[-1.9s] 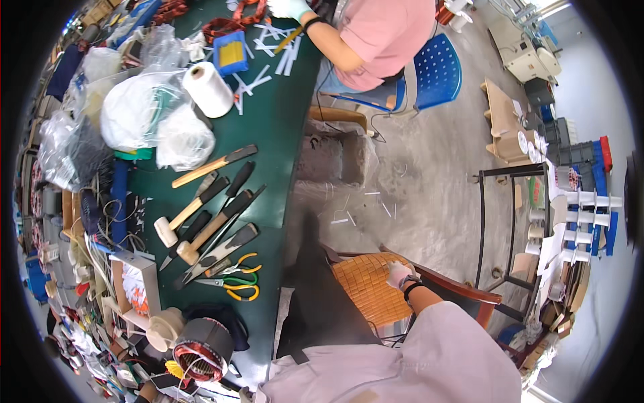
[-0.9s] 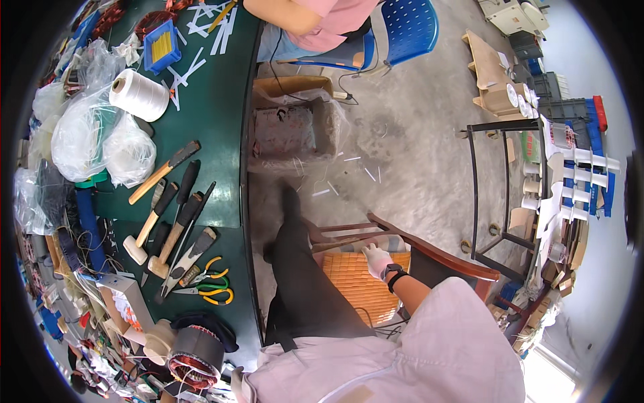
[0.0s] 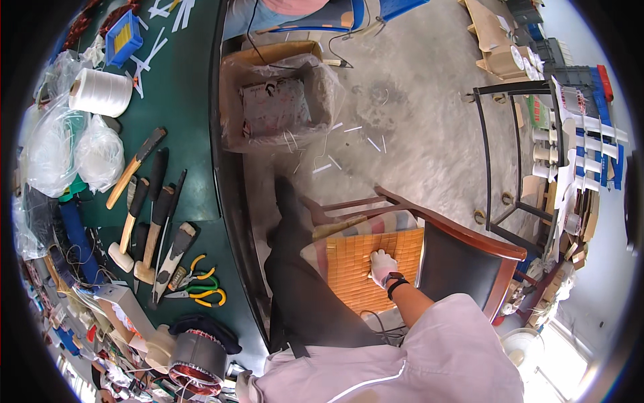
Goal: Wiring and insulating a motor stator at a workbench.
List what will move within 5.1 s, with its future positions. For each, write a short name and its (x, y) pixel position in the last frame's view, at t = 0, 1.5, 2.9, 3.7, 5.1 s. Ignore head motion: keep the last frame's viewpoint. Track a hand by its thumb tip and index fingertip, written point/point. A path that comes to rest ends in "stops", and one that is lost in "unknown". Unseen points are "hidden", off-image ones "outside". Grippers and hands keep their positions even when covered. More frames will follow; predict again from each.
woven bamboo seat mat: (370, 268) (379, 259) hidden hidden hidden
white thread spool: (101, 93) (101, 93) (99, 101) (67, 89) (108, 96)
length of white lacing string: hidden hidden hidden (55, 195) (111, 74)
left hand: (252, 375)/(250, 369) (272, 373)/(272, 370) (208, 320)/(198, 310) (76, 285)/(94, 285) unknown
right hand: (371, 273)/(374, 260) (367, 276)/(363, 273) (95, 107)/(90, 86) (72, 93)/(57, 83) (493, 26)/(490, 32)

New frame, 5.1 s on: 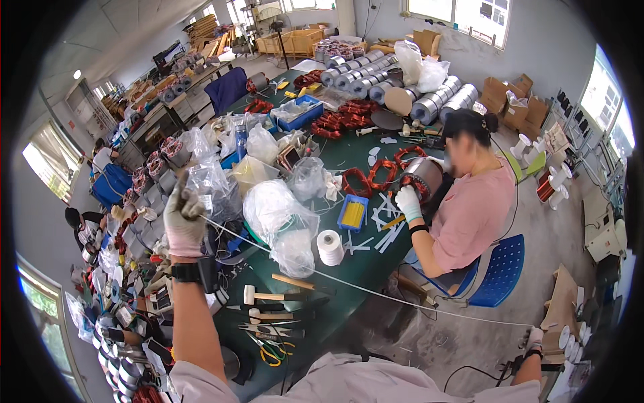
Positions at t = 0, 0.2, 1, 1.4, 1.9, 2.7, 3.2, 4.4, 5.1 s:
green and yellow scissors: (267, 349) (267, 349) (267, 349) (266, 349) (279, 351) (307, 288) (300, 287) (297, 293) (297, 293)
length of white lacing string: (357, 288) (320, 344) outside outside outside (214, 384) outside outside outside
left hand: (174, 186)/(184, 173) (117, 218)/(126, 208) unknown
right hand: (532, 325)/(526, 330) (550, 340)/(548, 342) (272, 362)/(274, 361) (276, 351)/(271, 343) (288, 353)/(285, 345) (303, 282)/(308, 290) (291, 291)/(296, 288) (309, 312)/(312, 312) (336, 354)/(340, 352)

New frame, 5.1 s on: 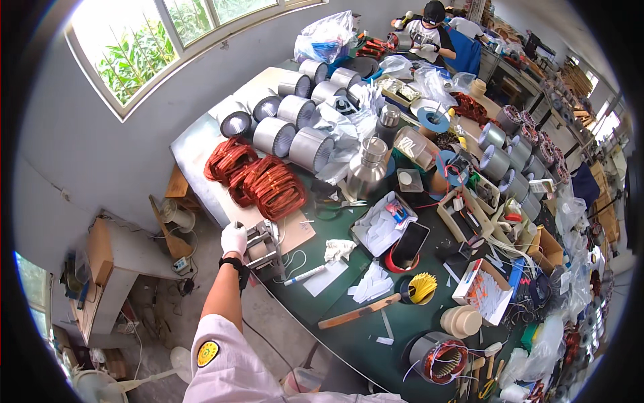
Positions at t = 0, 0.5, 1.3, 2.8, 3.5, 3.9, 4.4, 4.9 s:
length of white lacing string: (327, 348) (338, 350) (332, 366) (405, 394) outside outside outside hidden
left hand: (241, 226)/(241, 227) (249, 230)/(247, 230) (238, 225)/(237, 226) (346, 367)/(348, 359) outside (522, 391)/(518, 393) unknown

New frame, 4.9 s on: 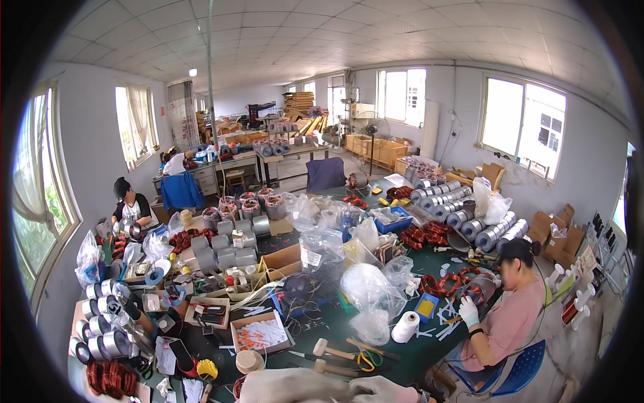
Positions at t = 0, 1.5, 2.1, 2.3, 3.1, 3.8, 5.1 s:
length of white lacing string: hidden (314, 373) (314, 373) (313, 373) (307, 374) (307, 375) outside
left hand: outside/(339, 386) (305, 376)/(306, 366) (303, 376)/(307, 370) (303, 377)/(306, 371) (295, 376)/(296, 369) (298, 381)/(300, 374) outside
right hand: (352, 400)/(346, 398) (324, 372)/(323, 368) (323, 371)/(321, 366) (323, 371)/(320, 367) (315, 375)/(312, 370) (314, 380)/(309, 375) (312, 402)/outside

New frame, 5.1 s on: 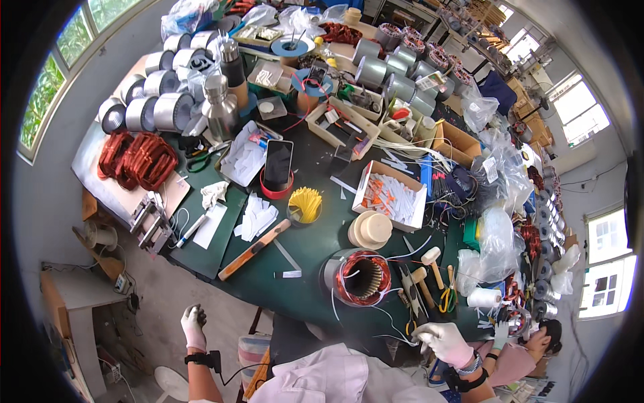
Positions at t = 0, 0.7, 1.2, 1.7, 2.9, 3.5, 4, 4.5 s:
copper-wound motor stator: (357, 277) (357, 277) (357, 277) (357, 277) (351, 253) (353, 294) stops
length of white lacing string: (387, 327) hidden hidden (374, 315) (359, 297) (356, 334) (356, 347) (355, 320)
left hand: (197, 309)/(200, 306) (266, 337)/(266, 334) (257, 310)/(256, 306) (243, 270)/(245, 263) (323, 223)/(337, 223) (304, 278)/(309, 266) (345, 315)/(352, 316) (349, 314)/(357, 314)
right hand: (422, 335)/(415, 334) (378, 354)/(375, 351) (371, 348)/(368, 346) (342, 332)/(335, 328) (375, 268)/(372, 265) (370, 312)/(368, 306) (367, 317)/(377, 303) (353, 324)/(358, 324)

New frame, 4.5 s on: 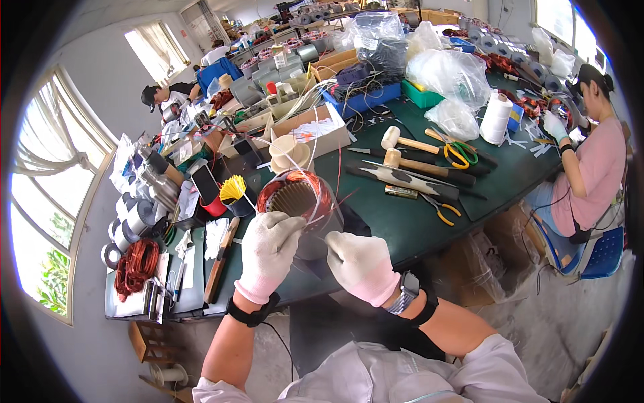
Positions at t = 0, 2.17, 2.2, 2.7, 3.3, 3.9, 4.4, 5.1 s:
length of white lacing string: (318, 237) (329, 323) (331, 319) (382, 314) (331, 325) (363, 349) (332, 322) (320, 310)
thin lacing needle: (313, 221) (290, 249) (285, 247) (283, 295) hidden hidden hidden hidden
left hand: (295, 231)/(301, 222) (281, 287)/(311, 273) (277, 283)/(302, 272) (279, 328)/(281, 326) (282, 252)/(271, 244) (348, 325)/(351, 319) (300, 282)/(307, 278) (273, 261)/(283, 260)
right hand: (331, 249)/(332, 242) (347, 338)/(341, 335) (366, 327)/(360, 327) (480, 259)/(475, 256) outside (333, 318)/(326, 296) (346, 313)/(339, 291) (348, 299)/(342, 280)

